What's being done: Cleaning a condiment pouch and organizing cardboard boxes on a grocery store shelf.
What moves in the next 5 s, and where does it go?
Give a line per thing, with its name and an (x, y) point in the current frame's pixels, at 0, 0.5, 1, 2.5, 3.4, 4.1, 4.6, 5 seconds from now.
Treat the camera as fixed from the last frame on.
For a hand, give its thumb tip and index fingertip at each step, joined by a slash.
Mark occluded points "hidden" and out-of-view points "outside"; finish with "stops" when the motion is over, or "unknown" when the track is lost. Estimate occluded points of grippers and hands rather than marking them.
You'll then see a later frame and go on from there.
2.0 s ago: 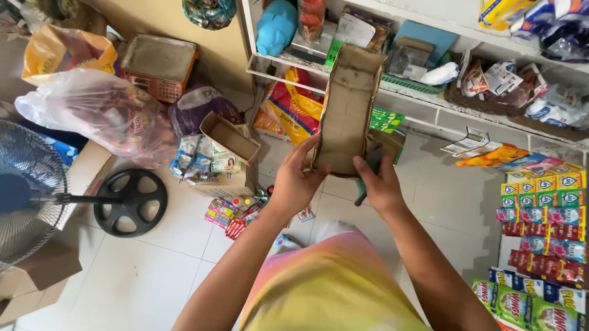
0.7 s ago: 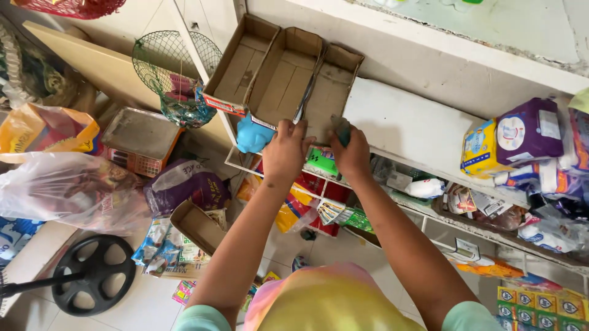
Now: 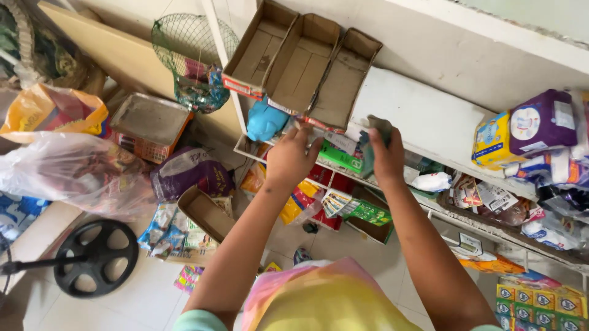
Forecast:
cardboard box with colorful red printed sides: (206, 215) (206, 215) (206, 215) outside outside outside outside outside
dark green cleaning cloth: (375, 140) (282, 241) (261, 269) outside outside outside outside outside
left hand: (319, 143)/(307, 128) (253, 238)/(255, 239) (219, 221)/(203, 228) outside/(343, 325) outside outside outside outside
right hand: (374, 131)/(376, 128) (278, 226)/(276, 228) (256, 261)/(258, 258) outside outside outside outside outside

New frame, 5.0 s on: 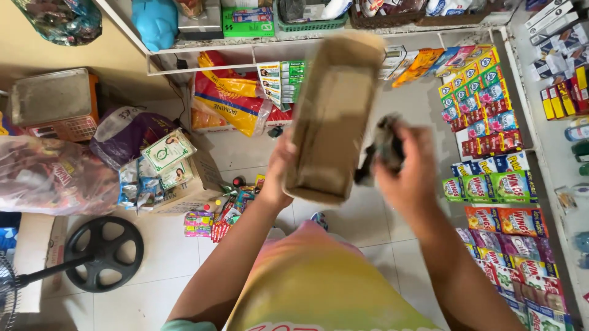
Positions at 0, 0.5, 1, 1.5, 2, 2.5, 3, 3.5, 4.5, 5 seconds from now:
cardboard box with colorful red printed sides: (333, 118) (346, 139) (328, 119) (326, 119) (315, 104) (330, 107) (302, 110) (313, 103) (315, 121) (323, 99)
dark green cleaning cloth: (382, 149) (399, 97) (327, 177) (334, 141) (353, 126) (371, 144) (366, 163) (335, 157) (368, 143) (363, 162)
left hand: (288, 146)/(303, 122) (298, 158)/(332, 154) (277, 142)/(314, 135) (277, 136)/(311, 129) (282, 126)/(300, 113) (273, 120)/(308, 118) (271, 118)/(307, 104) (283, 118)/(325, 103) (287, 124)/(331, 112) (306, 118)/(301, 97)
right hand: (378, 160)/(385, 132) (409, 117)/(399, 93) (347, 194)/(331, 178) (349, 161)/(340, 143) (355, 152)/(363, 127) (358, 171)/(373, 134) (377, 153)/(383, 132) (352, 157)/(340, 152) (373, 162)/(372, 147) (387, 178)/(376, 162)

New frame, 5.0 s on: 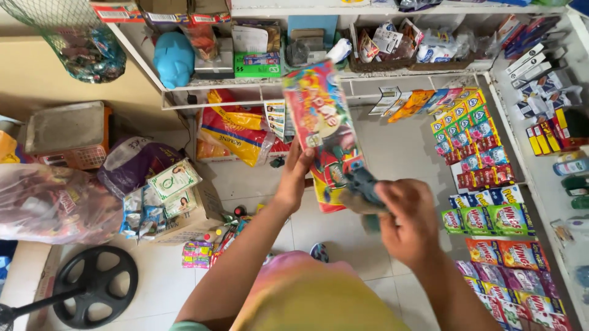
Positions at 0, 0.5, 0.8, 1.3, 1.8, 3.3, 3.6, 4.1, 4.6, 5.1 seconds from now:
cardboard box with colorful red printed sides: (325, 133) (355, 185) (359, 176) (355, 185) (311, 161) (263, 180) (256, 183) (254, 152) (259, 151) (273, 157)
dark green cleaning cloth: (363, 190) (364, 128) (343, 168) (339, 151) (398, 175) hidden (291, 194) hidden hidden hidden
flat brown cardboard strip: hidden hidden hidden hidden hidden (291, 166) (282, 171) (261, 137) (253, 136) (284, 147)
left hand: (310, 150)/(305, 131) (340, 181)/(331, 152) (340, 187)/(329, 151) (331, 177)/(346, 166) (274, 166)/(302, 158) (264, 189)/(247, 184) (258, 194)/(240, 189) (260, 166)/(238, 156) (254, 169)/(234, 152) (274, 171)/(244, 158)
right hand: (385, 206)/(375, 190) (369, 144)/(371, 118) (359, 182)/(352, 158) (350, 164)/(341, 140) (411, 168)/(409, 155) (280, 185)/(282, 185) (283, 188)/(286, 187) (264, 168)/(268, 165) (265, 165)/(278, 147) (294, 173)/(308, 163)

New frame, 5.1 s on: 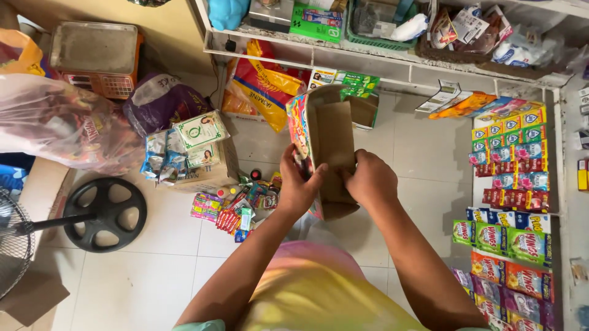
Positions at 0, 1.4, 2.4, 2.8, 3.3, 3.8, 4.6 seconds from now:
cardboard box with colorful red printed sides: (324, 152) (334, 149) (364, 62) outside outside outside outside
dark green cleaning cloth: hidden (374, 199) (403, 131) hidden hidden hidden hidden
flat brown cardboard strip: (336, 143) (348, 149) hidden hidden hidden hidden hidden
left hand: (323, 167)/(293, 145) (327, 166)/(302, 144) (362, 57)/(337, 48) outside outside outside outside
right hand: (341, 172)/(357, 164) (357, 177)/(374, 174) (395, 100)/(398, 85) (409, 22)/(410, 19) outside outside outside

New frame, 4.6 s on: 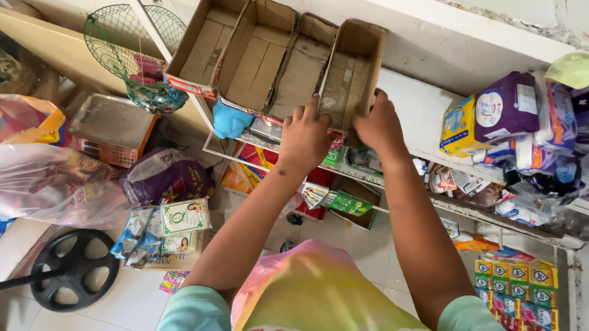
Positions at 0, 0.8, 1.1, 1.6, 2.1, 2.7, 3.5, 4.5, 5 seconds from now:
dark green cleaning cloth: hidden (352, 210) (319, 232) (253, 280) outside outside outside outside outside
left hand: (335, 138)/(326, 123) (358, 217)/(358, 183) (307, 218)/(302, 208) (226, 265)/(224, 254) outside/(268, 317) outside outside outside outside
right hand: (359, 115)/(380, 89) (364, 178)/(361, 184) (321, 213)/(317, 206) (278, 266)/(272, 255) (310, 318)/(309, 302) outside outside outside outside

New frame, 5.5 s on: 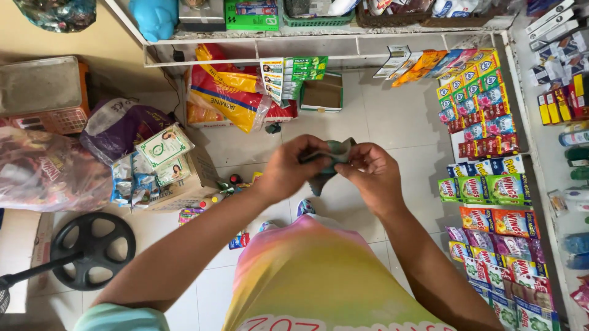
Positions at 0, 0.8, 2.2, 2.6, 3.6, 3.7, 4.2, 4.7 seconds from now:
dark green cleaning cloth: (327, 162) (327, 166) (317, 155) (320, 161) (332, 165) (335, 165) (341, 164) (338, 160)
left hand: (326, 162)/(326, 150) (296, 157)/(299, 147) (332, 165)/(323, 146) (327, 163)/(326, 153) (298, 132)/(297, 125) (315, 145)/(300, 123) (312, 151)/(298, 124) (321, 160)/(305, 122)
right hand: (340, 168)/(349, 153) (363, 165)/(359, 141) (348, 159)/(342, 141) (330, 182)/(335, 136) (353, 158)/(341, 147) (356, 160)/(344, 145) (365, 155)/(357, 144) (353, 154)/(350, 138)

